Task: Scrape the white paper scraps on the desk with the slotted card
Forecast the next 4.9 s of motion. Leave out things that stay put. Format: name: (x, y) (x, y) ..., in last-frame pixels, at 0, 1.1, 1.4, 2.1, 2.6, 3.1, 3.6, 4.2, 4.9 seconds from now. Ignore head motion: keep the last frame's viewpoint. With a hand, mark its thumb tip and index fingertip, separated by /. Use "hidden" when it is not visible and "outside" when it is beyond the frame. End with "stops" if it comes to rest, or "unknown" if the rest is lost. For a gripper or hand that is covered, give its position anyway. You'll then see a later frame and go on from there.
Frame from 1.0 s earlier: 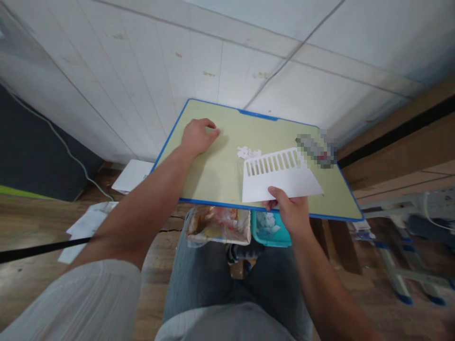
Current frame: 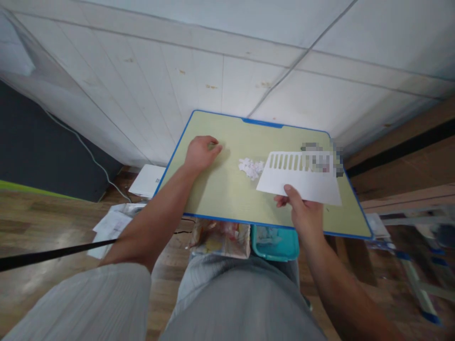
white slotted scraper card: (300, 176) (279, 156) (280, 171) (290, 178) (304, 191) (310, 197) (300, 181) (295, 184) (308, 194)
right hand: (283, 183)/(284, 188) (263, 166)/(264, 176) (263, 179)/(264, 194) (272, 187)/(273, 207) (288, 202)/(293, 219) (297, 206)/(305, 221) (282, 190)/(285, 202) (281, 194)/(286, 208) (297, 202)/(305, 214)

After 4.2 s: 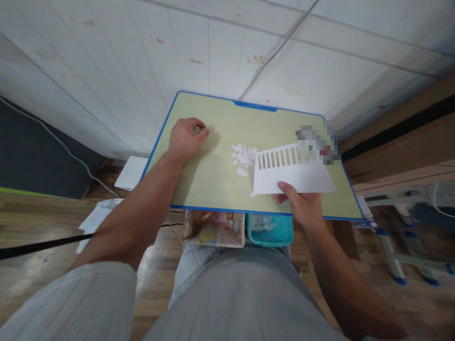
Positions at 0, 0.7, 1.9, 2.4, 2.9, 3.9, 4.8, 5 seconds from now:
white slotted scraper card: (290, 170) (303, 180) (293, 174) (300, 179) (299, 181) (303, 181) (300, 182) (299, 183)
right hand: (276, 181)/(280, 195) (292, 189)/(299, 200) (282, 183)/(287, 192) (290, 189)/(295, 197) (292, 190)/(298, 195) (289, 187)/(294, 197) stops

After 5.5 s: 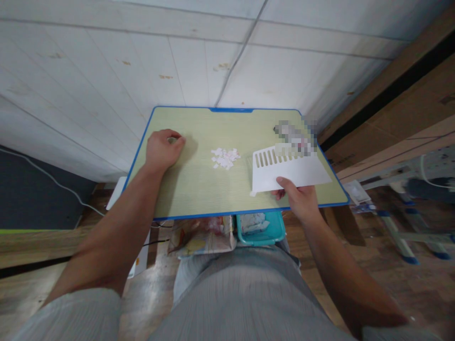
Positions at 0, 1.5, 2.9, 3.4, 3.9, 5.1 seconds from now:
white slotted scraper card: (287, 169) (305, 160) (287, 175) (288, 162) (260, 140) (263, 147)
left hand: (182, 138)/(181, 140) (182, 139)/(182, 139) (182, 138)/(183, 139) (187, 137)/(185, 135) (188, 132)/(186, 126) (182, 131)/(180, 132)
right hand: (274, 176)/(278, 188) (286, 168)/(289, 180) (275, 183)/(283, 192) (273, 169)/(278, 179) (246, 154)/(253, 164) (252, 152)/(251, 163)

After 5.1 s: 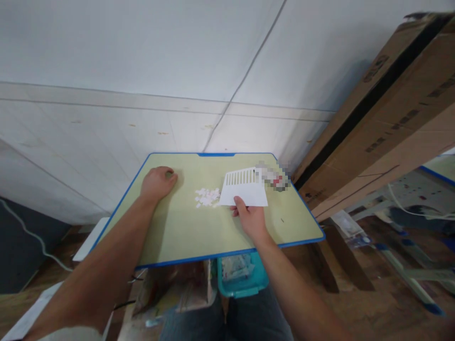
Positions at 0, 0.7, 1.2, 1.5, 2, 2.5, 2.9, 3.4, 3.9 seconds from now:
white slotted scraper card: (244, 188) (260, 198) (270, 204) (275, 203) (276, 218) (278, 214) (273, 211) (268, 219) (249, 188)
right hand: (233, 193)/(234, 202) (249, 205)/(252, 227) (261, 210)/(265, 232) (264, 210)/(266, 228) (265, 227)/(271, 250) (267, 222)/(271, 238) (260, 219)/(265, 233) (257, 227)/(269, 247) (237, 198)/(242, 209)

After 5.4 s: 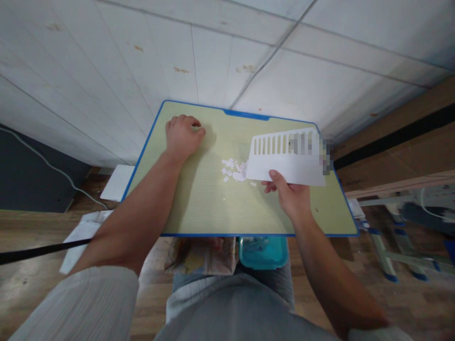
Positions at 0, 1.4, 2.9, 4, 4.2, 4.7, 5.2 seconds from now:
white slotted scraper card: (286, 158) (300, 193) (304, 180) (293, 186) (269, 171) (253, 188) (264, 179)
right hand: (268, 169)/(268, 177) (286, 202)/(290, 215) (288, 188)/(287, 199) (276, 196)/(279, 209) (253, 183)/(254, 195) (241, 201)/(246, 215) (248, 191)/(250, 202)

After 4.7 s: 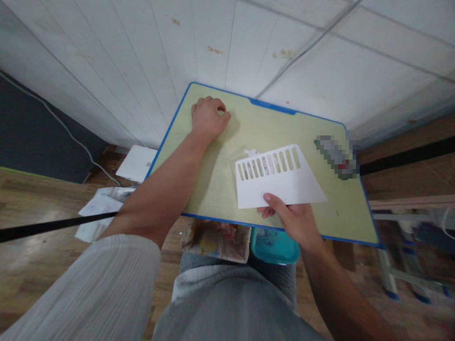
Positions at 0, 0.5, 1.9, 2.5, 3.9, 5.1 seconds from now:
white slotted scraper card: (276, 179) (288, 172) (279, 187) (281, 188) (294, 172) (291, 178)
right hand: (262, 190)/(264, 206) (270, 182)/(268, 194) (264, 200)/(265, 214) (270, 201)/(270, 225) (273, 182)/(271, 196) (274, 190)/(274, 204)

